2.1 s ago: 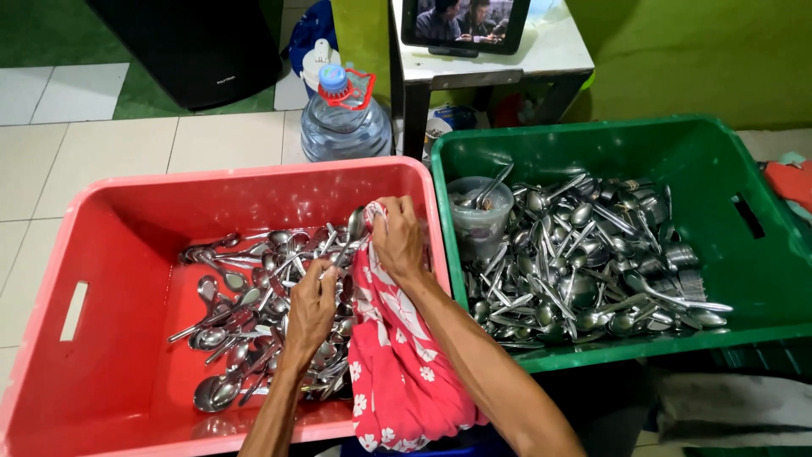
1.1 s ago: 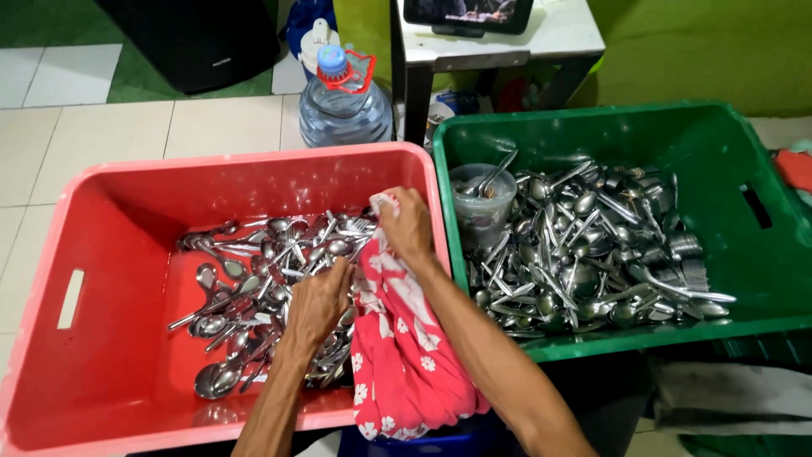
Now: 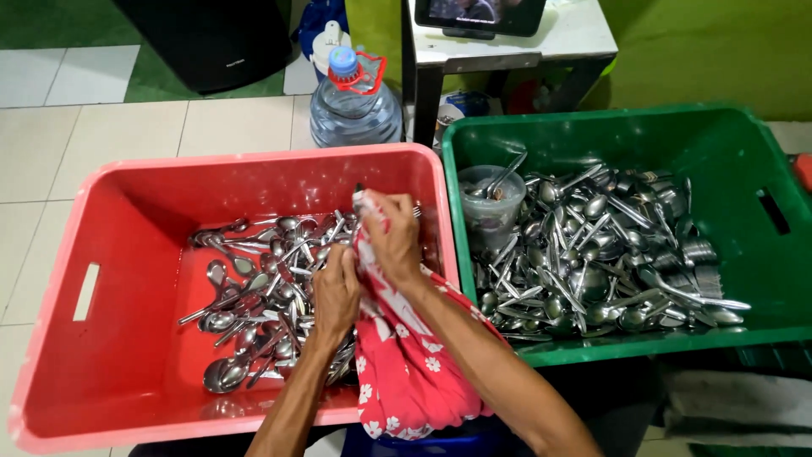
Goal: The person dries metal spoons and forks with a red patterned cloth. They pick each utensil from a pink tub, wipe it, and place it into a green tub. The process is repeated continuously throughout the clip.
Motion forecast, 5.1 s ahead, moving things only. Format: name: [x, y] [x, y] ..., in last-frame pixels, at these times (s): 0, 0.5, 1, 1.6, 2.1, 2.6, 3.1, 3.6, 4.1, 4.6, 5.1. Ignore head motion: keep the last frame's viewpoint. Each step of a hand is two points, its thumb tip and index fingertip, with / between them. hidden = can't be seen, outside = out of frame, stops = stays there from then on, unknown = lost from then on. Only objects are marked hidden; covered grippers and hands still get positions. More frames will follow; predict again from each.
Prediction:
red cloth with white flower pattern: [410, 349] [407, 353] [407, 352] [401, 357] [405, 359] [407, 359] [399, 360] [414, 367] [406, 363] [403, 340] [415, 368]
metal spoon: [359, 228] [368, 223] [366, 219] [321, 247] [292, 250] [285, 254] [308, 258] [277, 270] [322, 260] [330, 249] [314, 247]
left hand: [348, 254]/[355, 262] [373, 278]/[357, 244] [369, 270]/[357, 274] [313, 227]/[331, 217] [276, 226]/[292, 214] [271, 228]/[283, 220] [296, 229]/[310, 235] [257, 229]/[268, 233] [309, 232]/[328, 243] [335, 243]/[332, 230] [298, 236]/[296, 223]
right hand: [369, 214]/[373, 195] [362, 219]/[371, 210] [362, 219]/[367, 203] [323, 254]/[325, 243] [317, 287]/[318, 288] [319, 285]/[317, 292] [318, 249]/[316, 245] [308, 315]/[308, 314] [331, 250]/[323, 245] [379, 212]/[372, 198] [323, 262]/[313, 255]

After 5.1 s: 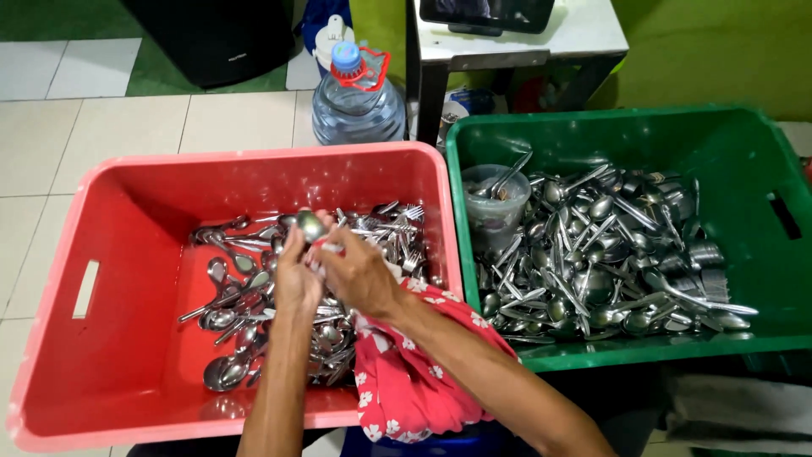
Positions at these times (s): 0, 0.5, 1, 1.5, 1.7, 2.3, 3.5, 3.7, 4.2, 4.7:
red cloth with white flower pattern: [419, 366] [417, 365] [398, 347] [401, 348] [399, 347] [409, 365] [410, 362] [414, 363] [417, 377] [413, 361]
metal spoon: [318, 244] [275, 253] [311, 253] [312, 250] [316, 254] [311, 252] hidden hidden hidden hidden
left hand: [302, 233]/[300, 220] [241, 225]/[255, 207] [277, 226]/[286, 205] [281, 224]/[288, 200] [291, 226]/[293, 211] [283, 227]/[314, 217] [335, 188]/[336, 177] [335, 234]/[336, 226] [340, 247]/[342, 242] [317, 224]/[312, 228]
right hand: [328, 259]/[317, 252] [329, 299]/[325, 303] [352, 235]/[341, 228] [356, 231]/[348, 225] [357, 229]/[350, 222] [326, 266]/[314, 261] [341, 339]/[346, 323] [353, 346]/[355, 336] [352, 345]/[355, 339] [345, 301]/[339, 297]

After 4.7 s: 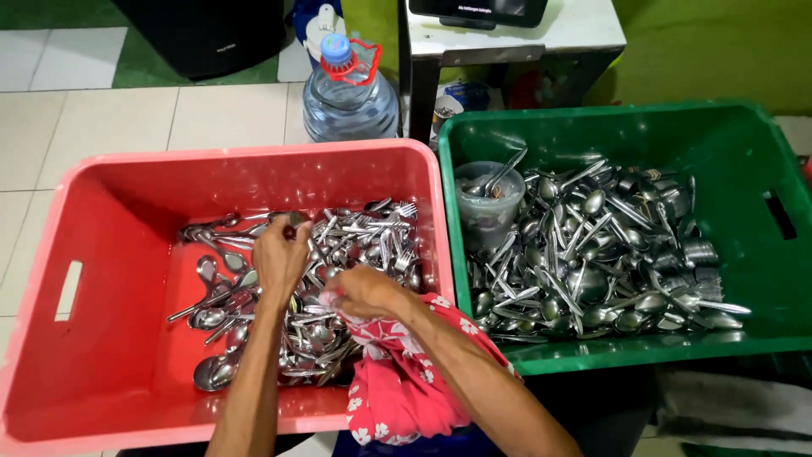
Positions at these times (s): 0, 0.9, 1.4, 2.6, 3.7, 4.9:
red cloth with white flower pattern: [406, 371] [407, 364] [406, 362] [406, 365] [405, 354] [406, 363]
metal spoon: [304, 254] [337, 237] [342, 241] [340, 231] [346, 261] [341, 227]
left hand: [310, 228]/[304, 233] [334, 250]/[341, 248] [343, 250]/[355, 255] [339, 246]/[349, 252] [366, 257]/[370, 265] [336, 244]/[353, 261]
right hand: [337, 309]/[331, 304] [350, 238]/[338, 230] [363, 221]/[356, 214] [344, 231]/[345, 228] [366, 330]/[338, 281] [349, 240]/[339, 230]

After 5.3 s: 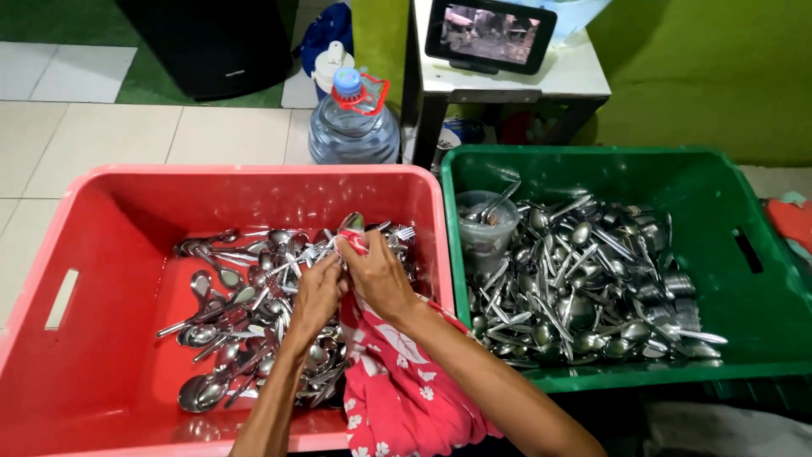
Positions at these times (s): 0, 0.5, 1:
metal spoon: [346, 239] [338, 246] [341, 255]
right hand: [351, 258]/[342, 244] [369, 238]/[361, 224] [362, 243]/[349, 234]

